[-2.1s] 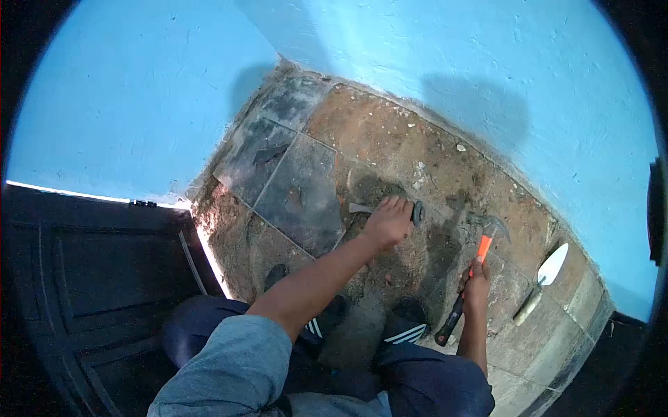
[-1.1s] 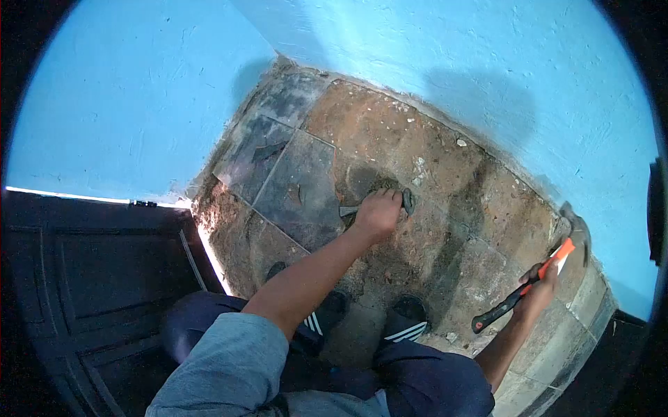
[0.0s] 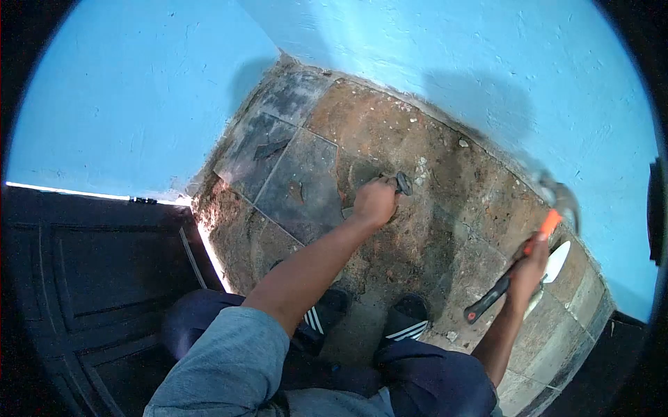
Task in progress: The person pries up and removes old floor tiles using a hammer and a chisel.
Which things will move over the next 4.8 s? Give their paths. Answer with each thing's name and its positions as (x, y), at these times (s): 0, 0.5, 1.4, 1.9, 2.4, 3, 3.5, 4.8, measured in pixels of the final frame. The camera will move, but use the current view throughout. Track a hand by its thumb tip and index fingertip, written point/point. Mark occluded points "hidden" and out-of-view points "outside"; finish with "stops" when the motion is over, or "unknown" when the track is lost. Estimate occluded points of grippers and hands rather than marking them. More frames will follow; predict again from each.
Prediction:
claw hammer with orange and black handle: (530, 250) (445, 251) (500, 248) (475, 264) (506, 263) (445, 251) (508, 260) (483, 261)
steel chisel with round hand guard: (376, 197) (378, 200) (383, 211) (389, 205) (381, 197) (381, 195) (381, 193) (376, 184)
left hand: (399, 198)/(390, 189) (401, 199)/(391, 193) (407, 217)/(403, 206) (408, 216)/(410, 205) (401, 204)/(399, 195) (401, 202)/(399, 193) (398, 201)/(399, 192) (396, 194)/(393, 182)
right hand: (544, 234)/(528, 241) (443, 235)/(439, 245) (506, 239)/(495, 243) (479, 246)/(471, 256) (513, 249)/(504, 257) (447, 235)/(439, 248) (516, 250)/(505, 254) (486, 247)/(480, 249)

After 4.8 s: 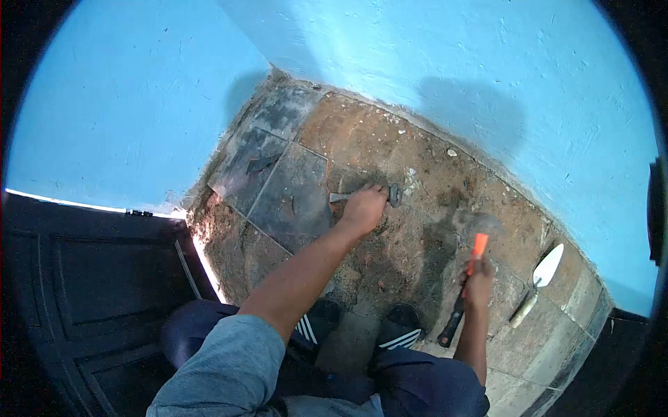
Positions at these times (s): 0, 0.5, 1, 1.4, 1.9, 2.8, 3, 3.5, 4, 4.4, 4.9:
claw hammer with orange and black handle: (473, 269) (422, 250) (442, 275) (484, 263) (420, 244) (484, 262) (546, 237) (434, 247) (484, 258) (537, 243) (434, 244)
steel chisel with round hand guard: (364, 196) (364, 196) (375, 192) (363, 186) (361, 184) (359, 174) (360, 171) (359, 173) stops
left hand: (384, 205)/(381, 194) (385, 204)/(381, 196) (392, 201)/(392, 192) (385, 193)/(381, 185) (382, 187)/(378, 178) (373, 182)/(372, 175) (377, 175)/(375, 168) (377, 180)/(376, 169) (386, 192)/(384, 180) (387, 190)/(381, 187) (385, 183)/(380, 182)
right hand: (476, 254)/(470, 257) (424, 233)/(423, 239) (444, 263)/(440, 264) (488, 253)/(479, 257) (417, 232)/(416, 233) (480, 255)/(479, 260) (550, 225)/(541, 229) (429, 234)/(431, 235) (482, 248)/(478, 254) (533, 230)/(529, 236) (426, 238)/(431, 232)

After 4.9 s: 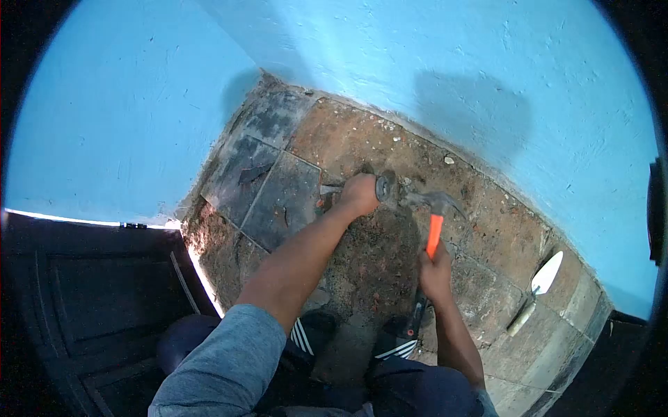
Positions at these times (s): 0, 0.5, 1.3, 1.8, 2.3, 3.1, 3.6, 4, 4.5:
claw hammer with orange and black handle: (430, 259) (480, 275) (441, 280) (440, 291) (539, 267) (461, 279) (529, 279) (401, 294) (470, 291)
steel chisel with round hand guard: (354, 189) (357, 199) (355, 199) (359, 208) (356, 206) (368, 231) (362, 225) (325, 225) (365, 164)
left hand: (380, 195)/(374, 193) (383, 204)/(377, 202) (383, 206)/(376, 200) (388, 214)/(380, 209) (383, 207)/(377, 204) (395, 241)/(392, 232) (392, 231)/(386, 223) (349, 231)/(346, 227) (405, 164)/(393, 158)
right hand: (421, 253)/(427, 246) (477, 272)/(478, 268) (435, 274)/(435, 269) (441, 294)/(432, 294) (537, 269)/(522, 273) (459, 279)/(452, 289) (525, 283)/(511, 287) (398, 301)/(400, 307) (467, 294)/(460, 302)

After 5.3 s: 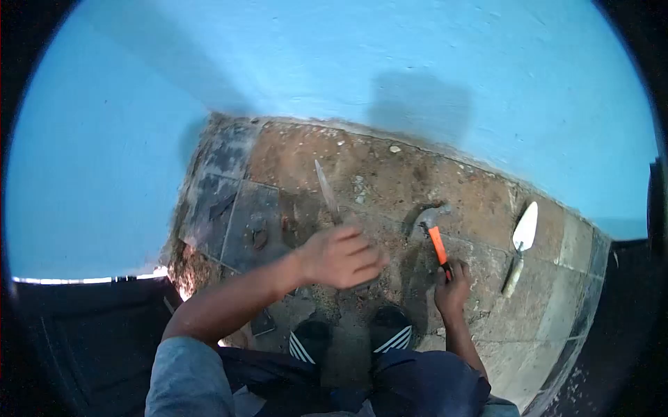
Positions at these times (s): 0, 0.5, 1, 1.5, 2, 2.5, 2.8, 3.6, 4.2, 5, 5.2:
steel chisel with round hand guard: (336, 216) (346, 231) (346, 234) (347, 236) (344, 237) (340, 238) (333, 242) (226, 249) (199, 310) outside outside
pointed steel trowel: (521, 246) (521, 246) (521, 246) (521, 246) (521, 246) (521, 246) (521, 246) (520, 248) (387, 226) (237, 225) (257, 310)
long dark tile shard: (220, 208) (220, 208) (220, 208) (220, 208) (220, 208) (220, 208) (220, 208) (220, 208) (220, 208) (228, 233) (263, 321)
left hand: (369, 262)/(377, 260) (369, 285)/(375, 284) (372, 284)/(377, 282) (372, 287)/(377, 287) (365, 288)/(368, 285) (362, 284)/(364, 280) (350, 287)/(355, 284) (237, 249)/(236, 245) (213, 310)/(212, 296) outside outside
right hand: (444, 271)/(449, 259) (405, 284)/(399, 266) (398, 296)/(394, 271) (401, 294)/(408, 279) (390, 290)/(391, 289) (405, 268)/(395, 282) (393, 273)/(387, 283) (503, 263)/(527, 262) (392, 258)/(395, 235) (261, 234)/(248, 224) (282, 311)/(265, 306)

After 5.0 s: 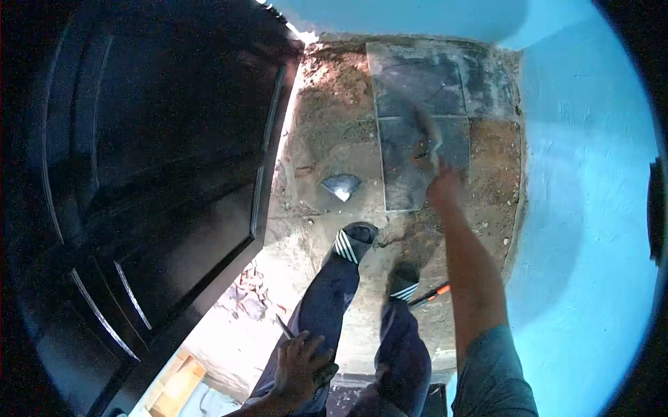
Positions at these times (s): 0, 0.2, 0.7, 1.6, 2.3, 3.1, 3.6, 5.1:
steel chisel with round hand guard: (303, 349) (313, 364) (315, 397) (301, 396) (293, 398) (279, 392) (275, 382) (467, 207)
pointed steel trowel: (430, 136) (359, 196) (458, 192) (284, 294) (273, 302) (302, 320) (418, 327) (428, 334)
long dark tile shard: (407, 109) (335, 178) (295, 244) (295, 244) hidden hidden hidden hidden
small brown tile chip: (420, 152) (420, 152) (420, 152) (278, 243) hidden hidden hidden hidden
left hand: (333, 374)/(329, 359) (339, 380)/(338, 367) (336, 406)/(337, 395) (319, 405)/(316, 395) (309, 402)/(303, 397) (294, 398)/(292, 393) (290, 385)/(291, 378) (480, 220)/(473, 205)
right hand: (440, 182)/(442, 160) (386, 230)/(378, 209) (453, 207)/(459, 194) (313, 295)/(302, 284) (289, 316)/(286, 301) (317, 339)/(315, 325) (401, 336)/(408, 331) (436, 297)/(444, 293)

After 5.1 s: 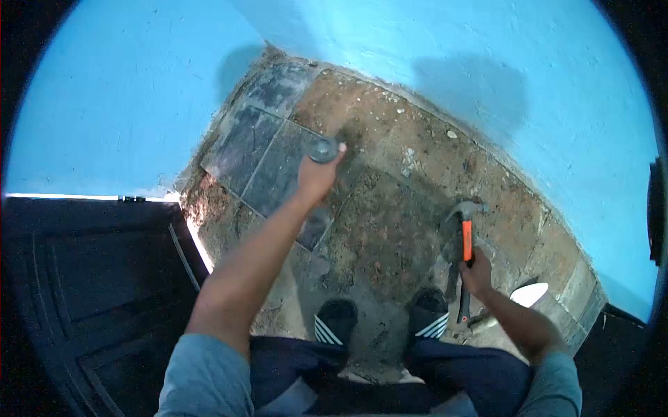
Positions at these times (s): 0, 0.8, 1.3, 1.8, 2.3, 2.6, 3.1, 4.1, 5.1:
claw hammer with orange and black handle: (467, 257) (463, 258) (463, 254) (463, 256) (461, 255) (463, 255) (464, 215) (482, 158) (489, 182)
steel chisel with round hand guard: (323, 162) (380, 225) (330, 183) (381, 218) (347, 177) (347, 175) (359, 177) (356, 174) (359, 191)
left hand: (344, 151)/(333, 154) (399, 231)/(398, 219) (353, 173)/(345, 175) (409, 220)/(399, 212) (378, 170)/(368, 165) (379, 171)/(370, 164) (386, 176)/(382, 167) (379, 175)/(373, 168) (383, 181)/(375, 169)
right hand: (462, 267)/(468, 253) (459, 258)/(461, 252) (459, 257)/(463, 251) (459, 252)/(461, 250) (455, 245)/(455, 246) (456, 246)/(456, 244) (453, 211)/(460, 198) (476, 139)/(473, 146) (487, 163)/(480, 171)

